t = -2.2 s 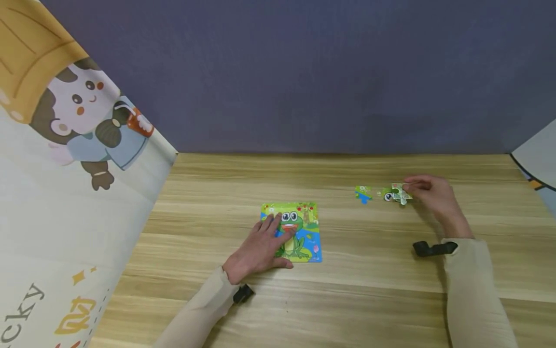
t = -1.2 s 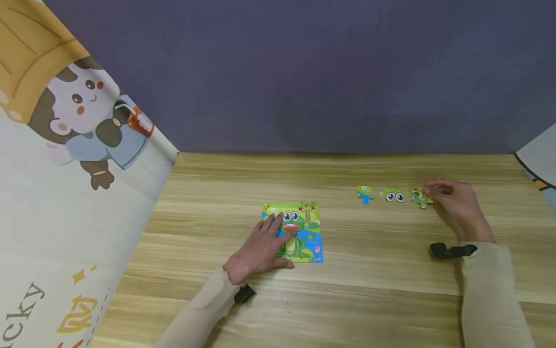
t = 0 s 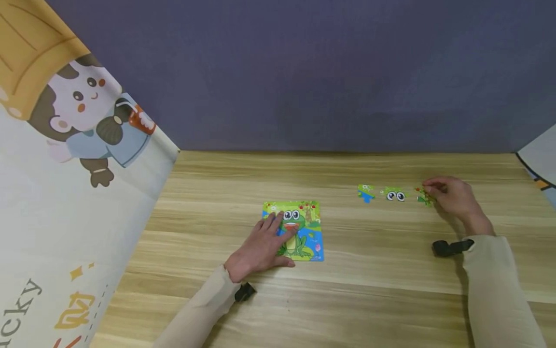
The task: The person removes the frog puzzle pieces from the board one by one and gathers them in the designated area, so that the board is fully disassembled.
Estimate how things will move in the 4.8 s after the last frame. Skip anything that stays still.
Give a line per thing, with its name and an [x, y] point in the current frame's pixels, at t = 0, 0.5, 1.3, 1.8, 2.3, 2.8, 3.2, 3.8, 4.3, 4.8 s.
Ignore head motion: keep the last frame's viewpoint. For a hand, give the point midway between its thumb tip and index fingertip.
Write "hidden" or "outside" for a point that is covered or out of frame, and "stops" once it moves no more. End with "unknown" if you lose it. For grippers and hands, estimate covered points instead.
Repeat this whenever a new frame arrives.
blue puzzle piece with pink lotus: hidden hidden hidden hidden [271, 228] [271, 228] [271, 228] [271, 228] [265, 237] [259, 241]
right hand: [429, 185] [426, 182] [367, 191] [344, 194] [310, 202] [280, 216] [276, 223] [274, 229] [270, 237] [265, 240]

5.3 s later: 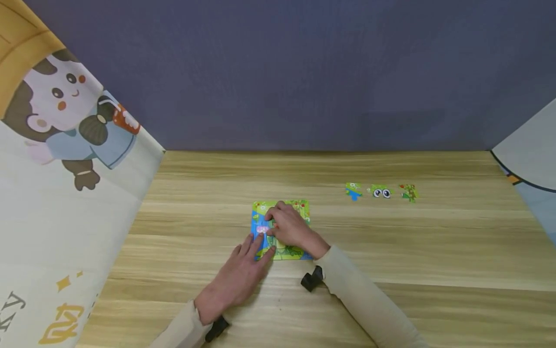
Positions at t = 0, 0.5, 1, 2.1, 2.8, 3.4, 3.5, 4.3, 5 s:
blue puzzle piece with pink lotus: [262, 229] [263, 229] [266, 221] [268, 221] [268, 221] [269, 217] [270, 216] [272, 225] [296, 224]
left hand: [272, 262] [274, 266] [280, 257] [280, 257] [280, 258] [280, 257] [280, 258] [265, 277] [263, 276]
right hand: [267, 228] [267, 228] [271, 218] [272, 215] [273, 214] [275, 209] [274, 209] [277, 217] [302, 216]

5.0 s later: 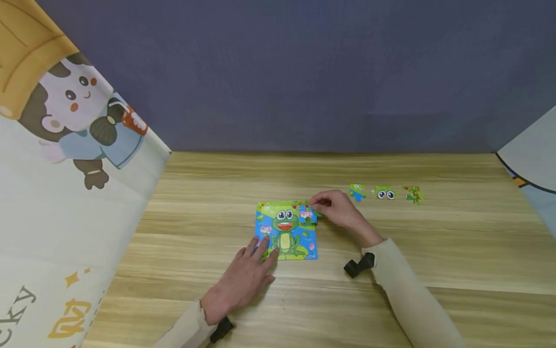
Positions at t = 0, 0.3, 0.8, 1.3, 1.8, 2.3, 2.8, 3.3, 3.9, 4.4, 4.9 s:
blue puzzle piece with pink lotus: [308, 215] [315, 212] [329, 211] [343, 208] [355, 210] [360, 208] [359, 210] [364, 195] stops
right hand: [313, 206] [321, 206] [335, 203] [350, 201] [362, 204] [367, 206] [367, 207] [368, 194] [331, 198] [290, 216] [288, 222]

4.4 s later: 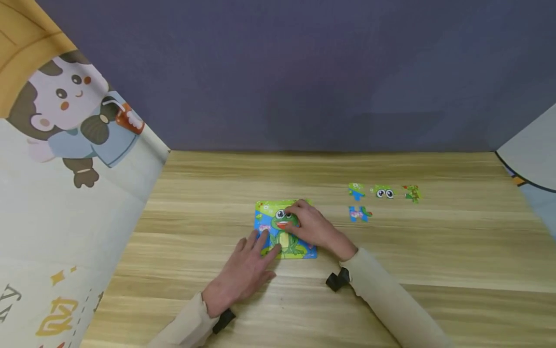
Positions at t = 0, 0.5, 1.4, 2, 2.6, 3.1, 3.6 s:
puzzle piece with frog's red mouth: [282, 226] [283, 226] [283, 225] [283, 226] [287, 223] [302, 206] [313, 206]
right hand: [285, 221] [283, 227] [282, 227] [286, 218] [293, 212] [306, 194] [318, 194]

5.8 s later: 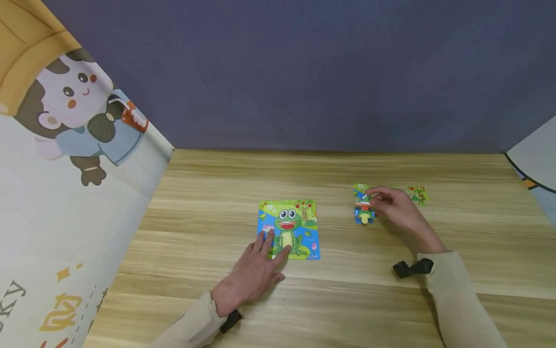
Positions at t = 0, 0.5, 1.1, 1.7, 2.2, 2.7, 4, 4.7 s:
puzzle piece with frog's red mouth: [364, 210] [378, 212] [392, 214] [398, 218] [396, 218] [389, 232] stops
right hand: [372, 198] [387, 200] [397, 203] [401, 207] [402, 207] [396, 202] [304, 228] [301, 236]

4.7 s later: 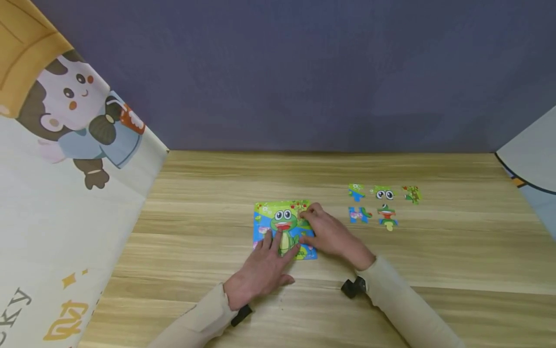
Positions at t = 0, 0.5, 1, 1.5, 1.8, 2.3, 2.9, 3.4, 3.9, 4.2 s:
blue and green pond puzzle piece: [302, 229] [302, 229] [301, 230] [300, 229] [301, 228] [316, 220] [335, 216] [346, 212] [360, 211] [368, 210]
right hand: [301, 230] [301, 231] [304, 228] [306, 224] [307, 222] [325, 214] [345, 210] [357, 207] [371, 204] [380, 203]

